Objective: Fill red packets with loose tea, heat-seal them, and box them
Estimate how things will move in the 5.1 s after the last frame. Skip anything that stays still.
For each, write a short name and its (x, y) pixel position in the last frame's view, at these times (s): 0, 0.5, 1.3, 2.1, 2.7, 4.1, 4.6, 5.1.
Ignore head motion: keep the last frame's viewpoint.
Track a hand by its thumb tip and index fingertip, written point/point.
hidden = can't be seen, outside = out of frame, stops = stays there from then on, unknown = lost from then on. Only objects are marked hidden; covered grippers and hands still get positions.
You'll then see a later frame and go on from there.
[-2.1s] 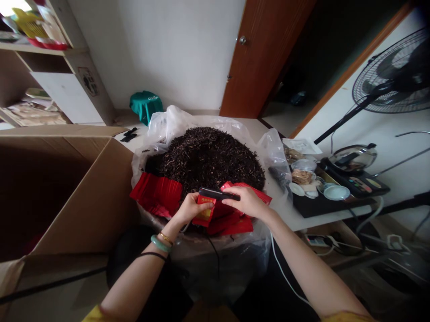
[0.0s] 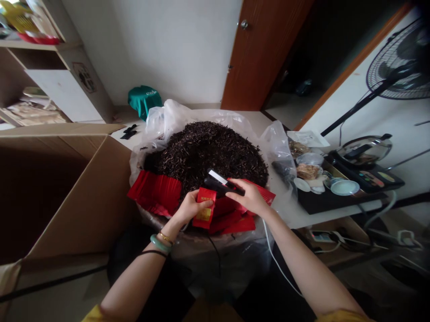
black corded handheld heat sealer: (226, 185) (233, 184) (237, 189) stops
red packet with gold label: (205, 207) (203, 208) (201, 206) (192, 183) (191, 182) (189, 194) stops
left hand: (215, 202)/(211, 197) (204, 187)/(206, 195) (198, 185)/(197, 197) (175, 175)/(176, 187) (175, 180)/(175, 176) (149, 186)/(150, 184) (148, 188)/(148, 192) (174, 210)/(171, 201)
right hand: (226, 192)/(226, 180) (231, 186)/(232, 179) (220, 187)/(214, 191) (215, 199)/(210, 198) (213, 209)/(209, 201) (214, 208)/(209, 201) (214, 207)/(209, 201) (219, 199)/(215, 195)

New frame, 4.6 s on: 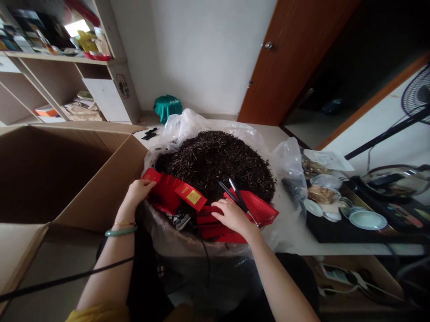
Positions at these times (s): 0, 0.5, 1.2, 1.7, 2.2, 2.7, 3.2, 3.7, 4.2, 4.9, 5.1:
black corded handheld heat sealer: (239, 199) (239, 199) (233, 208) (232, 213) (215, 214) stops
red packet with gold label: hidden hidden hidden hidden hidden hidden (215, 216) (214, 215) (217, 214) (222, 218) (234, 208)
left hand: (156, 184)/(155, 187) (175, 207)/(174, 199) (183, 208)/(181, 206) (204, 216)/(205, 212) (205, 221)/(207, 219) (201, 219)/(202, 218) (201, 220)/(202, 221) (200, 218)/(201, 218) (203, 211)/(208, 202) (207, 210)/(210, 203) (213, 205)/(212, 195)
right hand: (213, 212)/(209, 206) (219, 205)/(215, 201) (241, 206)/(238, 203) (240, 212)/(240, 205) (249, 208)/(247, 205) (233, 217)/(227, 214) (219, 221)/(214, 215) (220, 218)/(216, 215) (234, 211)/(232, 211) (238, 218)/(240, 215) (249, 214)/(252, 213)

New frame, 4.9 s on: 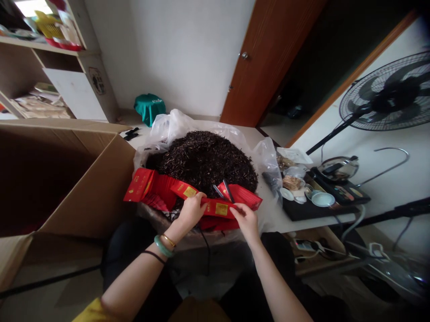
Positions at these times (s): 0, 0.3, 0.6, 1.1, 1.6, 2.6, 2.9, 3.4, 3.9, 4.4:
red packet with gold label: (218, 209) (228, 200) (216, 211) (211, 215) (215, 210) (218, 212) (218, 213) (217, 208) (216, 207) (214, 204)
left hand: (204, 204)/(206, 198) (211, 198)/(208, 189) (214, 203)/(208, 212) (212, 200)/(205, 211) (215, 206)/(212, 215) (215, 209)/(216, 215) (214, 210)/(215, 215) (212, 212)/(221, 200) (211, 212)/(219, 193) (209, 205)/(217, 189)
right hand: (232, 207)/(233, 205) (241, 202)/(244, 202) (224, 209)/(231, 198) (221, 202)/(217, 192) (220, 206)/(222, 216) (212, 220)/(210, 224) (211, 223)/(206, 223) (214, 212)/(208, 210) (219, 206)/(212, 202) (219, 201)/(206, 197)

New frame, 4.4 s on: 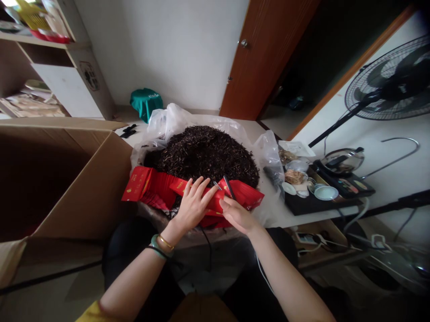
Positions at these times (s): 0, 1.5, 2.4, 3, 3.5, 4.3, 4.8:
red packet with gold label: (214, 202) (199, 187) (193, 183) (192, 182) (191, 178) stops
left hand: (209, 203)/(217, 186) (201, 191)/(198, 179) (197, 187)/(193, 175) (195, 185)/(190, 175) (195, 183)/(189, 171) stops
right hand: (219, 200)/(206, 195) (217, 162)/(212, 164) (190, 166)/(183, 152) (194, 165)/(189, 163) (208, 164)/(204, 160) (194, 165)/(187, 163) (204, 180)/(197, 178)

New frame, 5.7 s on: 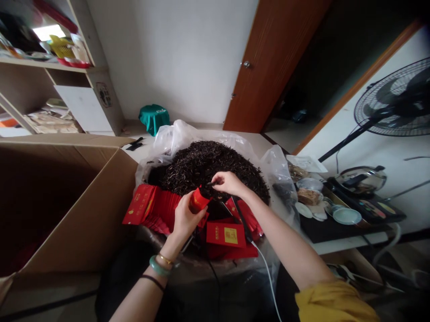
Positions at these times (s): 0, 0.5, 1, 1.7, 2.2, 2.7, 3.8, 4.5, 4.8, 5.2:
red packet with gold label: (198, 201) (199, 203) (200, 203) (198, 202) (197, 204) (196, 205) (203, 213) (201, 218) stops
left hand: (203, 206)/(196, 191) (204, 208)/(198, 193) (204, 208)/(198, 193) (204, 206)/(193, 192) (204, 208)/(196, 193) (199, 209)/(195, 193) (199, 202)/(200, 200) (200, 203)/(198, 203) (204, 208)/(202, 207) (210, 213)/(210, 207)
right hand: (213, 188)/(211, 185) (207, 194)/(203, 189) (209, 192)/(205, 192) (209, 191)/(206, 188) (203, 198)/(196, 204) (194, 217)/(196, 211) (209, 201)/(207, 203) (204, 202)/(206, 205) (203, 207)/(203, 206) (204, 206)/(205, 207)

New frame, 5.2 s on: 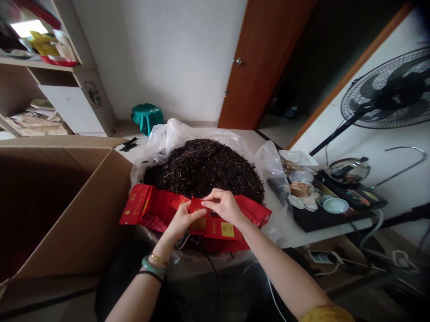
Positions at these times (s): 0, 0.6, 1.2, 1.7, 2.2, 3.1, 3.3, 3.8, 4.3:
black corded handheld heat sealer: (239, 216) (239, 216) (237, 212) (238, 212) (237, 211) (234, 204) (233, 206) (224, 212) (224, 217)
right hand: (200, 202)/(201, 203) (238, 206)/(237, 196) (232, 207)/(232, 202) (230, 206)/(231, 199) (228, 205)/(229, 199) (226, 200)/(228, 188) (226, 207)/(225, 192) (217, 211)/(216, 199) (220, 222)/(216, 201)

